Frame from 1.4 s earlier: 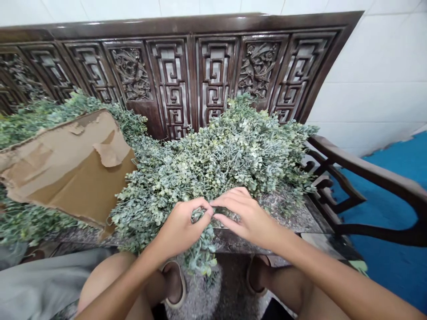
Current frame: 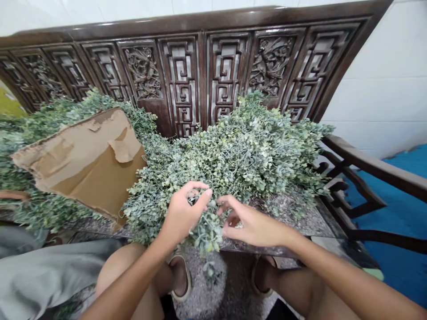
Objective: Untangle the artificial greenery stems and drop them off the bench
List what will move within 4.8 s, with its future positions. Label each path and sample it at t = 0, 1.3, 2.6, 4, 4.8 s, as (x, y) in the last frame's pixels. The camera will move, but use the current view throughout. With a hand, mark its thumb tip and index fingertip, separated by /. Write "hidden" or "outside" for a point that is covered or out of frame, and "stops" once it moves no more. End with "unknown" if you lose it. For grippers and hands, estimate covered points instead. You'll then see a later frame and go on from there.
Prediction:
artificial greenery stem: (207, 229) (223, 224) (202, 235) (213, 216) (208, 220)
left hand: (209, 191)/(207, 188) (230, 209)/(230, 215) (218, 209)/(224, 219) (208, 188)/(217, 186) (212, 198)/(214, 191)
right hand: (222, 236)/(216, 212) (237, 198)/(235, 198) (229, 210)/(218, 208) (221, 215)/(223, 202) (229, 210)/(231, 216)

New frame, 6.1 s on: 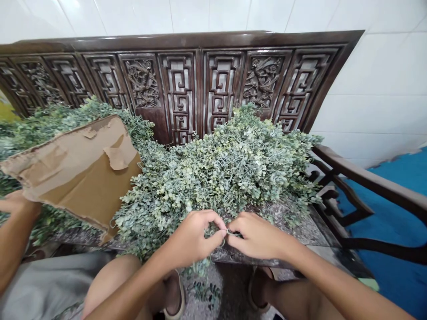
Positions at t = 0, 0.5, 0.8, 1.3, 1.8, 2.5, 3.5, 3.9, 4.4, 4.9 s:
artificial greenery stem: (207, 251) (205, 254) (190, 251) (204, 244) (205, 244) (203, 250) (215, 241) (215, 232) (217, 237) (219, 241)
left hand: (223, 232)/(226, 235) (217, 229)/(219, 233) (208, 215)/(211, 218) (209, 194)/(208, 200) (205, 197)/(196, 206) (216, 218)/(220, 222) (210, 211)/(213, 209) (208, 212)/(211, 194) (214, 214)/(217, 216) (214, 219)/(217, 222)
right hand: (230, 235)/(244, 245) (224, 241)/(242, 252) (225, 306)/(232, 277) (210, 234)/(212, 228) (226, 228)/(224, 229) (228, 217)/(222, 217) (229, 212)/(226, 210) (231, 211)/(230, 206) (225, 217)/(215, 206) (226, 217)/(215, 218)

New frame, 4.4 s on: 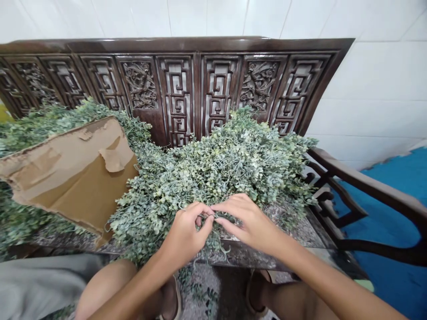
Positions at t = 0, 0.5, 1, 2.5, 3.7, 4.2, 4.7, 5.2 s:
artificial greenery stem: (213, 240) (216, 245) (215, 241) (201, 223) (219, 243) (218, 245) (216, 246) (211, 250)
left hand: (210, 217)/(213, 219) (211, 222)/(214, 225) (213, 215)/(216, 224) (190, 185)/(184, 191) (218, 217)/(222, 222) (217, 217)/(221, 223) (216, 220)/(217, 226) (215, 223)/(213, 229)
right hand: (221, 220)/(211, 209) (222, 220)/(212, 221) (222, 216)/(217, 222) (211, 226)/(209, 215) (226, 214)/(218, 209) (225, 218)/(219, 218) (224, 218)/(222, 222) (223, 221)/(222, 227)

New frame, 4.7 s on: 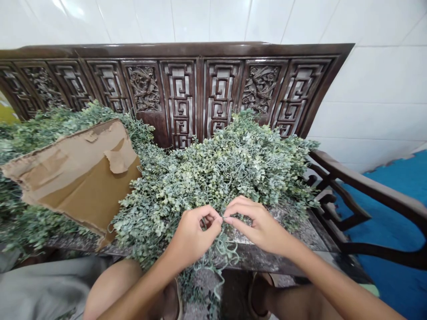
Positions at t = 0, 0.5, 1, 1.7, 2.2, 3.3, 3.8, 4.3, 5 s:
artificial greenery stem: (220, 247) (215, 251) (197, 252) (199, 236) (208, 236) (206, 236) (211, 250) (189, 248) (239, 269)
left hand: (219, 221)/(220, 228) (218, 225)/(217, 230) (207, 220)/(208, 225) (202, 201)/(200, 208) (208, 225)/(203, 217) (214, 230)/(212, 237) (210, 235)/(206, 237) (199, 235)/(198, 237) (214, 221)/(214, 217)
right hand: (228, 220)/(226, 224) (227, 222)/(226, 228) (236, 270)/(236, 274) (213, 226)/(210, 215) (229, 208)/(230, 212) (229, 221)/(222, 207) (223, 231)/(217, 237) (239, 213)/(232, 213) (223, 255)/(218, 252)

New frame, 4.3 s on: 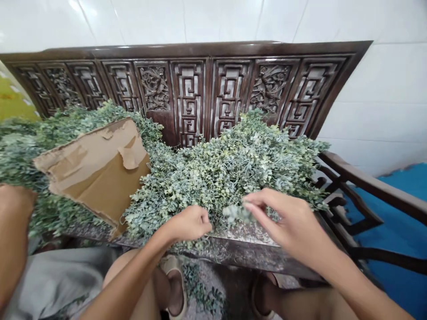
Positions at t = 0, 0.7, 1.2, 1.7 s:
artificial greenery stem: (197, 242) (245, 264) hidden hidden
left hand: (206, 230)/(205, 232) (221, 217)/(221, 213) (221, 220)/(223, 220) (212, 212)/(213, 210)
right hand: (246, 209)/(239, 209) (229, 249)/(224, 247) (340, 271)/(356, 291) (315, 253)/(330, 267)

